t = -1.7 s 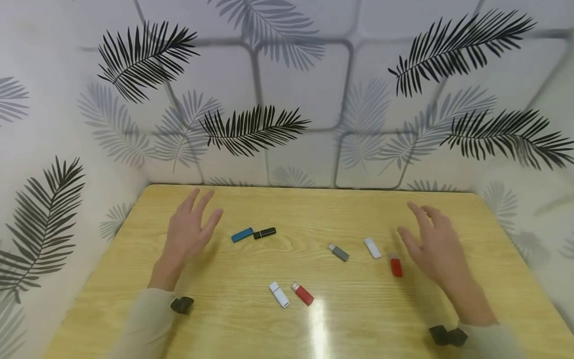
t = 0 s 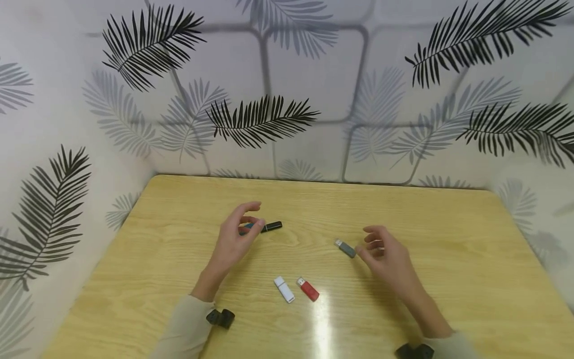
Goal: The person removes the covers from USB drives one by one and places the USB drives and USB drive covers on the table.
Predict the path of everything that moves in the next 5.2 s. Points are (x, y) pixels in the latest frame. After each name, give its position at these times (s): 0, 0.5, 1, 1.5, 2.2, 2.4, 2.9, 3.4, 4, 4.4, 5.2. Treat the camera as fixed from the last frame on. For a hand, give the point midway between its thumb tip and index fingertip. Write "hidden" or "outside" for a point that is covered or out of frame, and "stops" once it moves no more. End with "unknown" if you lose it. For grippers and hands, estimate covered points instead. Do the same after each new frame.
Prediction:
gray USB drive: (347, 249) (347, 249) (346, 249) (345, 247) (337, 239) (335, 237) (330, 231) stops
clear USB cap: (338, 242) (338, 242) (338, 242) (336, 242) (327, 235) (325, 232) (318, 227) stops
left hand: (267, 210) (275, 219) (285, 223) (294, 224) (306, 226) (309, 224) (316, 226) stops
right hand: (356, 235) (348, 241) (347, 247) (346, 244) (338, 237) (336, 235) (331, 231) (328, 225) stops

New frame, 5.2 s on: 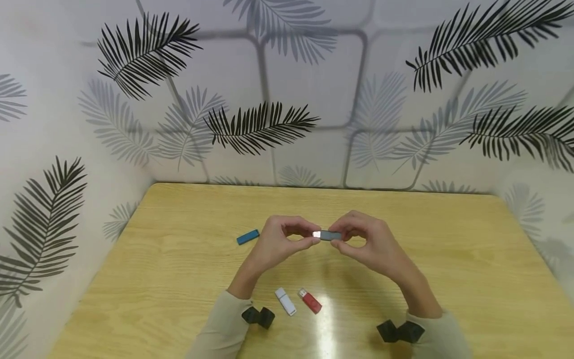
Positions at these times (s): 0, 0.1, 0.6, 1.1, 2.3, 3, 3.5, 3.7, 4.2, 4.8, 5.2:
gray USB drive: (330, 235) (330, 235) (335, 234) (345, 227) (337, 212) (330, 207) stops
clear USB cap: (316, 234) (315, 234) (307, 229) (293, 219) (301, 207) stops
left hand: (318, 231) (318, 232) (308, 227) (297, 217) (303, 204) (307, 200) (306, 199) (306, 199) (306, 199) (304, 198) (300, 205)
right hand: (329, 235) (329, 235) (334, 232) (342, 226) (337, 210) (331, 205) (331, 203) (331, 203) (333, 201) (337, 201) (337, 206)

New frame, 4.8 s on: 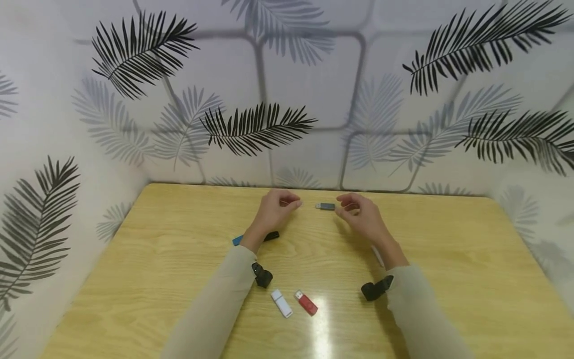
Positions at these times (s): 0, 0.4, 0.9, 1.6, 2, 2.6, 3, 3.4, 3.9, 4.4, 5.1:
black USB drive: (273, 235) (273, 235) (273, 235) (271, 236) (271, 237) (285, 238) (294, 241) (300, 241) (307, 239) (312, 236) (315, 238)
black USB cap: hidden hidden hidden (259, 238) (259, 239) (273, 238) (280, 240) (287, 240) (293, 237) (297, 236) (299, 238)
left hand: (300, 199) (297, 207) (285, 216) (273, 232) (269, 235) (281, 234) (288, 237) (294, 236) (299, 234) (303, 233) (304, 236)
right hand: (334, 203) (333, 208) (335, 211) (320, 220) (309, 228) (298, 236) (300, 237) (304, 237) (310, 236) (312, 235) (316, 237)

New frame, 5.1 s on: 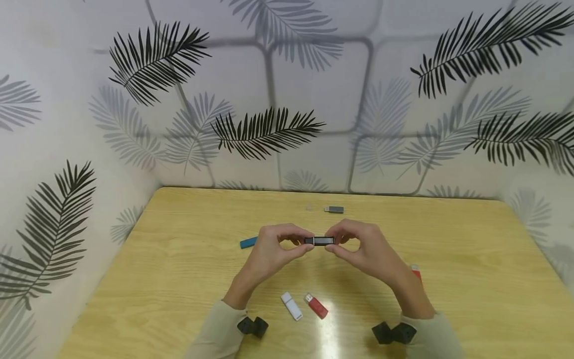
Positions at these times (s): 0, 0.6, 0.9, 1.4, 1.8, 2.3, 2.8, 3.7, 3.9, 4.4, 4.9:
black USB drive: (324, 240) (325, 244) (348, 235) (345, 229) (345, 230) (343, 232) (337, 232) (336, 221) stops
black USB cap: (309, 240) (309, 242) (279, 227) (286, 228) (291, 229) (299, 231) (298, 233) (306, 220) stops
left hand: (313, 238) (313, 239) (286, 224) (289, 224) (294, 226) (301, 228) (300, 229) (308, 216) stops
right hand: (325, 239) (327, 240) (343, 233) (344, 229) (343, 227) (343, 228) (335, 229) (335, 219) (336, 219) stops

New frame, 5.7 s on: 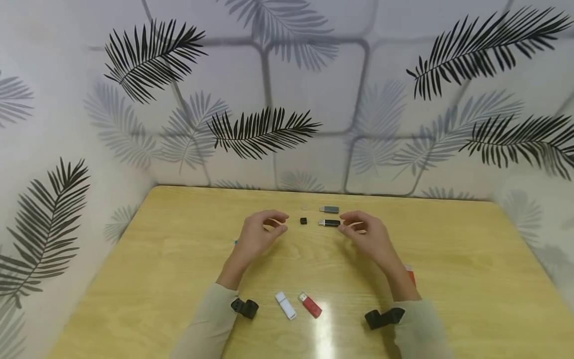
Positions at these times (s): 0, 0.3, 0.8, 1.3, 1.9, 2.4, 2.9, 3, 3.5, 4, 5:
blue USB drive: hidden hidden (254, 241) (249, 241) (257, 240) (264, 239) (274, 243) (276, 244) (284, 249) (292, 254) (302, 248)
blue USB cap: hidden hidden hidden (239, 243) (246, 243) (252, 241) (261, 244) (263, 245) (272, 248) (278, 253) (288, 248)
left hand: (289, 219) (277, 221) (263, 224) (251, 236) (257, 239) (263, 238) (271, 240) (273, 241) (282, 245) (288, 248) (295, 244)
right hand: (338, 219) (338, 217) (333, 220) (324, 222) (309, 232) (302, 238) (294, 244) (294, 245) (292, 248) (295, 249) (305, 245)

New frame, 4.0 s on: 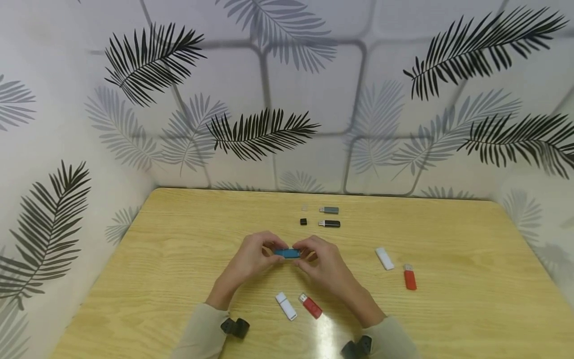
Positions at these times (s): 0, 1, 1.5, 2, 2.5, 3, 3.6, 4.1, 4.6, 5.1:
blue USB drive: (291, 254) (301, 249) (308, 247) (314, 245) (320, 243) (323, 240) (332, 239) (339, 233) stops
blue USB cap: (278, 253) (288, 249) (295, 247) (301, 244) (307, 242) (309, 239) (295, 234) stops
left hand: (287, 248) (295, 244) (300, 243) (305, 240) (311, 238) (313, 236) (302, 233) (299, 229) stops
right hand: (295, 249) (305, 245) (309, 244) (313, 242) (320, 240) (321, 238) (332, 237) (338, 231) stops

